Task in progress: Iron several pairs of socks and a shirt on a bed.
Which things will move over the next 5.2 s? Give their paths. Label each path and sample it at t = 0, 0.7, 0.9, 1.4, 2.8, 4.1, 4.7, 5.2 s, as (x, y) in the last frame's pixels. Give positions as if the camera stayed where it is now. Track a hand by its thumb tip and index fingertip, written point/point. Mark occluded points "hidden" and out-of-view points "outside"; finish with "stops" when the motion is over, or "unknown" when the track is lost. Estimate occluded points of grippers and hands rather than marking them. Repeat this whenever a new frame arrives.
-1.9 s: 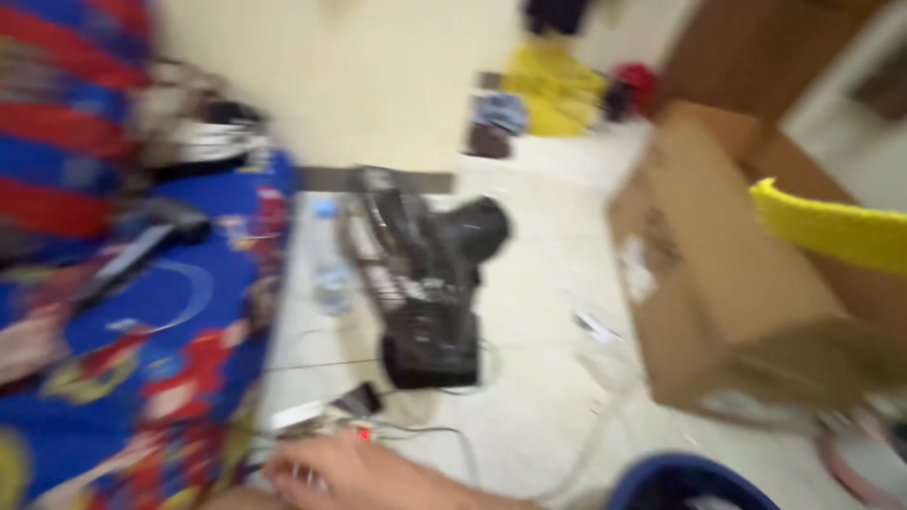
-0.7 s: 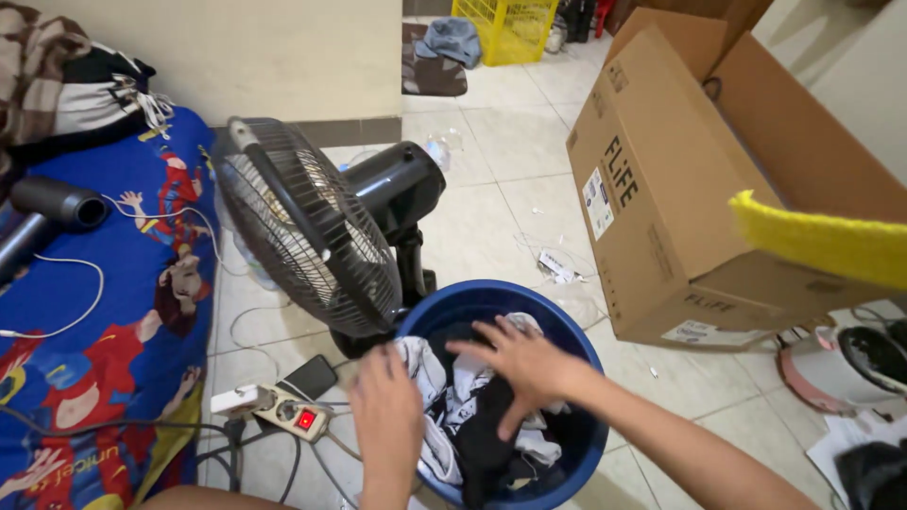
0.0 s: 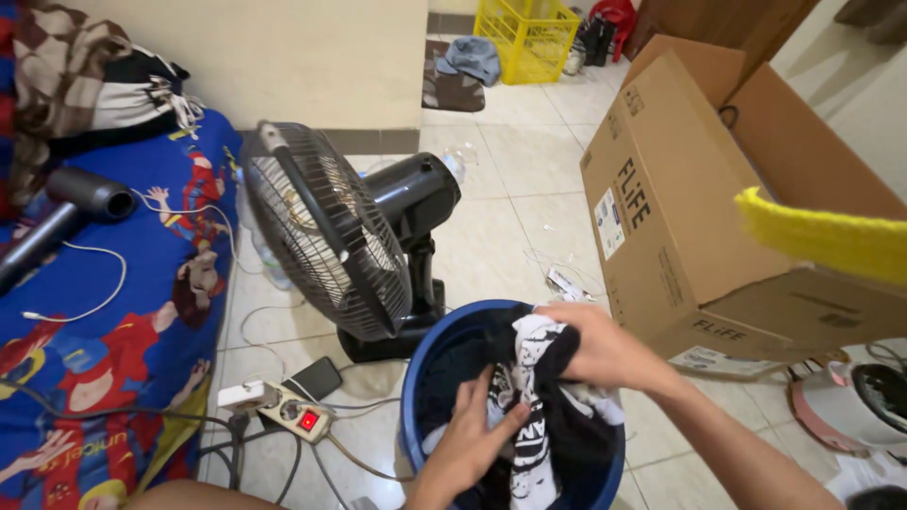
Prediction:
bundle of black and white socks: (546, 397) outside outside (15, 448) stops
left hand: (517, 404)/(482, 366) outside outside outside outside outside outside outside
right hand: (538, 366)/(529, 326) outside outside outside outside outside outside outside

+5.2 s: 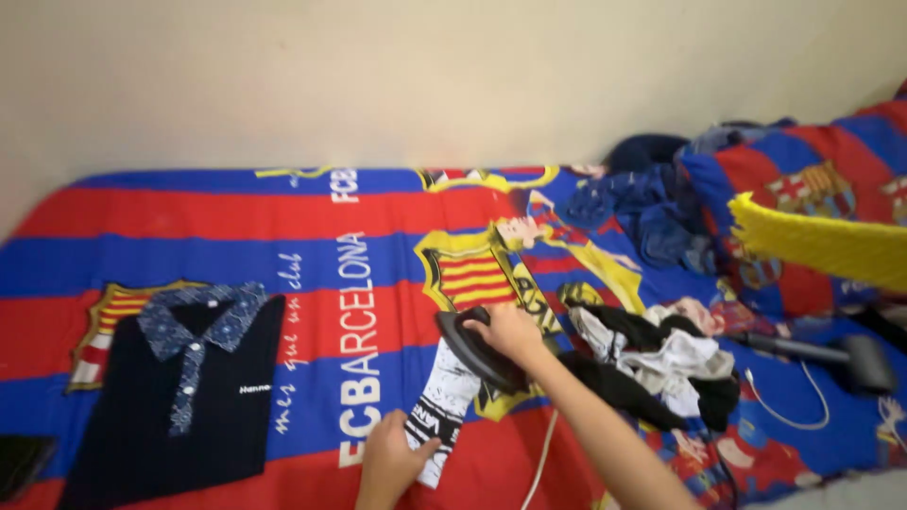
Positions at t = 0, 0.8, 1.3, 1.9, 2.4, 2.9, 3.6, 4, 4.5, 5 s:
white speckled Vans sock: (444, 404) (455, 354) (494, 302) (431, 381) (430, 377) (445, 377) (440, 380) (430, 384) stops
black clothes iron: (482, 350) (535, 361) (537, 359) (446, 382) (439, 359) (464, 337) (459, 312) (445, 407) (459, 433) (481, 380)
left hand: (435, 443)/(406, 422) (464, 317)/(454, 289) (469, 367)/(481, 340) (458, 456)/(452, 441) (448, 421)/(438, 424) (459, 432)/(418, 391) (454, 433)/(427, 396) (387, 381)/(369, 367) (356, 401)/(342, 396) (411, 414)/(382, 387)
right hand: (463, 331)/(482, 325) (528, 333)/(547, 338) (525, 328)/(544, 329) (433, 366)/(450, 351) (420, 346)/(443, 335) (438, 303)/(461, 298) (440, 286)/(464, 281) (433, 385)/(461, 379) (445, 433)/(465, 410) (466, 367)/(485, 361)

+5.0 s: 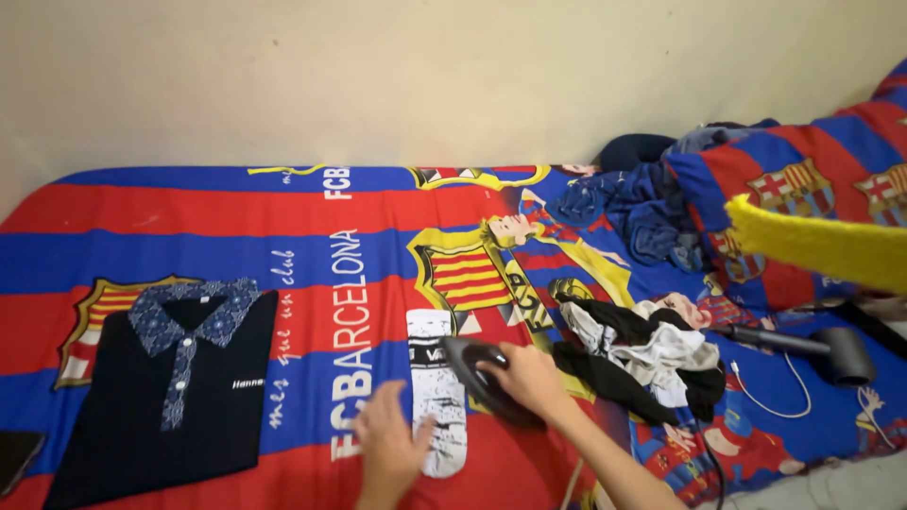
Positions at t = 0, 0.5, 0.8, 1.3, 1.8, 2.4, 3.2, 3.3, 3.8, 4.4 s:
white speckled Vans sock: (437, 392) (438, 380) (438, 390) (435, 387) (428, 319) (416, 375) (415, 360) (414, 359) (360, 349) (327, 374)
white speckled Vans sock: hidden hidden hidden hidden hidden hidden (593, 313) (594, 311) (677, 272) (437, 387)
black clothes iron: (492, 380) (449, 321) (530, 354) (548, 357) stops
left hand: (422, 414)/(392, 387) (451, 418)/(406, 384) (434, 384)/(403, 366) (427, 371)/(420, 381) (418, 333)/(413, 346) (412, 369)/(393, 389) (416, 374)/(408, 344) (423, 371)/(393, 337) (359, 357)/(341, 342) (436, 386)/(433, 382)
right hand: (476, 366)/(496, 360) (439, 303)/(462, 302) (518, 321)/(547, 318) (443, 365)/(449, 367) (443, 335)/(442, 343) (416, 357)/(431, 350) (591, 311)/(608, 301) (594, 309)/(607, 299) (693, 228)/(687, 229) (469, 333)/(456, 300)

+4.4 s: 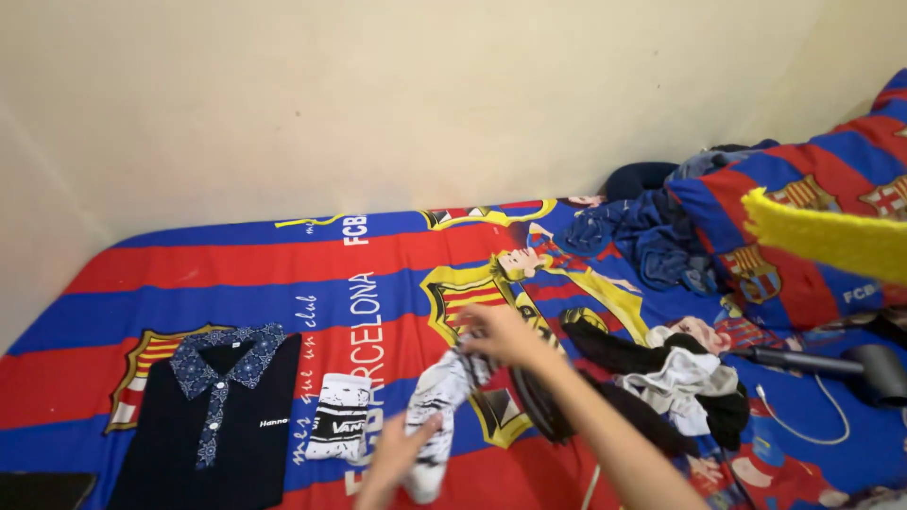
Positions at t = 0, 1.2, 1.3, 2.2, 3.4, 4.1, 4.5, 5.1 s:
white speckled Vans sock: (437, 414) (434, 433) (432, 429) (435, 442) stops
black clothes iron: (541, 399) (468, 386) (461, 385) (474, 395) (435, 376) (458, 421) (479, 464) (474, 461)
left hand: (442, 415)/(440, 411) (426, 440)/(406, 411) (425, 428)/(407, 405) (422, 434)/(414, 445) (400, 421)/(392, 414) (395, 418)/(401, 418) (435, 429)/(397, 405) (432, 432)/(394, 409)
right hand: (466, 360)/(453, 329) (448, 363)/(477, 354) (440, 366)/(466, 357) (450, 383)/(474, 372) (428, 336)/(446, 337) (437, 410)/(460, 396) (470, 481)/(488, 448) (459, 483)/(491, 456)

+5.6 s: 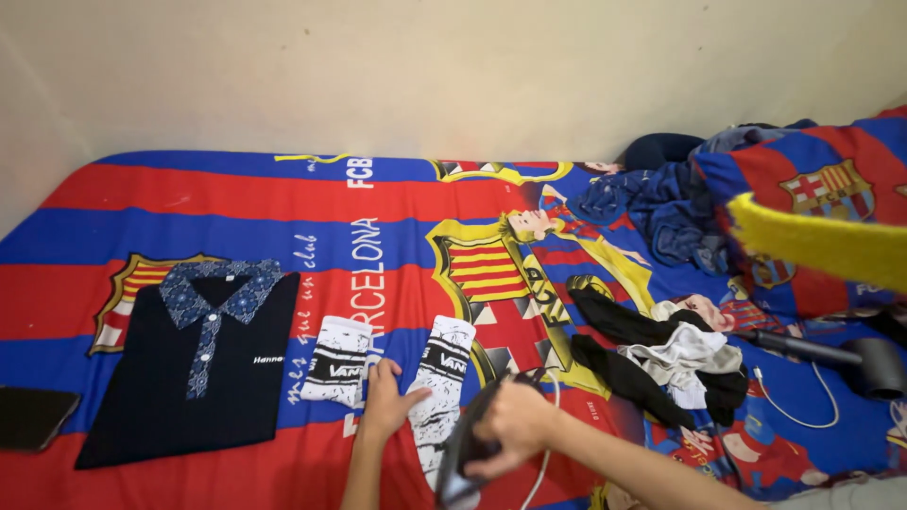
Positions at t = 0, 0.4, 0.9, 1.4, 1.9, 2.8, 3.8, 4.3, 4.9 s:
white speckled Vans sock: (437, 401) (443, 414) (442, 411) (439, 413) (445, 399) (469, 375) (451, 394) (451, 395) (443, 391)
black clothes iron: (479, 442) (481, 389) (484, 362) (481, 357) (562, 366) (564, 361) (481, 348) (481, 344) (467, 358)
left hand: (429, 393)/(397, 370) (420, 408)/(400, 378) (420, 414)/(400, 378) (416, 413)/(395, 375) (447, 351)/(422, 335) (469, 446)/(466, 414) (418, 381)/(414, 386) (414, 378)/(411, 388) (405, 376)/(404, 384)
right hand: (468, 458)/(500, 430) (454, 358)/(489, 367) (457, 324)/(491, 335) (449, 324)/(483, 329) (549, 320)/(577, 341) (546, 316)/(577, 334) (447, 324)/(482, 324) (452, 308)/(482, 314) (445, 347)/(479, 337)

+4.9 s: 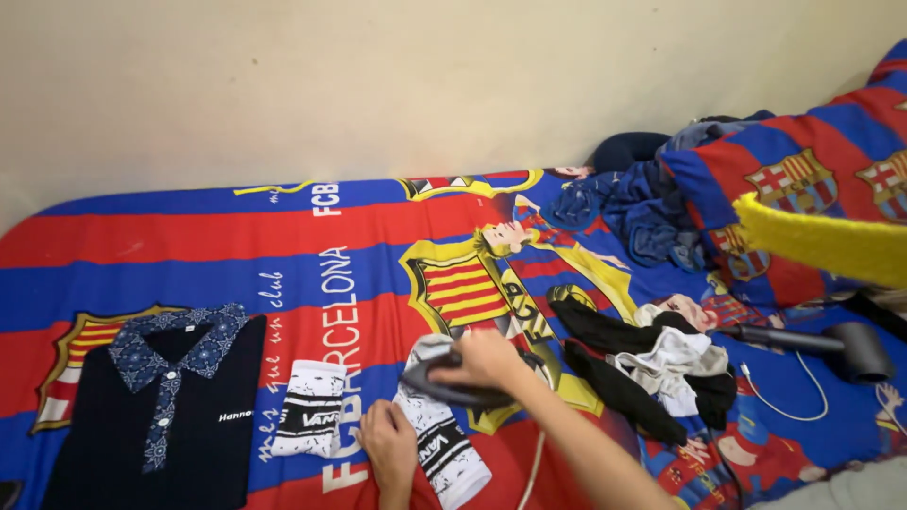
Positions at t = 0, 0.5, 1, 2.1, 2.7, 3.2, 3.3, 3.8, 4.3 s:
white speckled Vans sock: (435, 422) (438, 423) (444, 441) (439, 426) (438, 424) (445, 425) (438, 423) stops
black clothes iron: (458, 382) (461, 383) (477, 423) (472, 441) (484, 455) (468, 406) (462, 405) (511, 361) (560, 365)
left hand: (397, 407)/(397, 415) (396, 406)/(397, 418) (396, 386)/(392, 406) (418, 404)/(400, 407) (415, 405)/(397, 408) (413, 414)/(395, 388) (417, 417)/(392, 387) (419, 419)/(395, 389) (419, 397)/(407, 401)
right hand: (434, 374)/(469, 359) (438, 366)/(472, 355) (455, 414)/(488, 399) (452, 447)/(484, 429) (467, 461)/(496, 442) (438, 376)/(476, 385) (437, 375)/(473, 381) (486, 318)/(517, 336) (442, 379)/(468, 389)

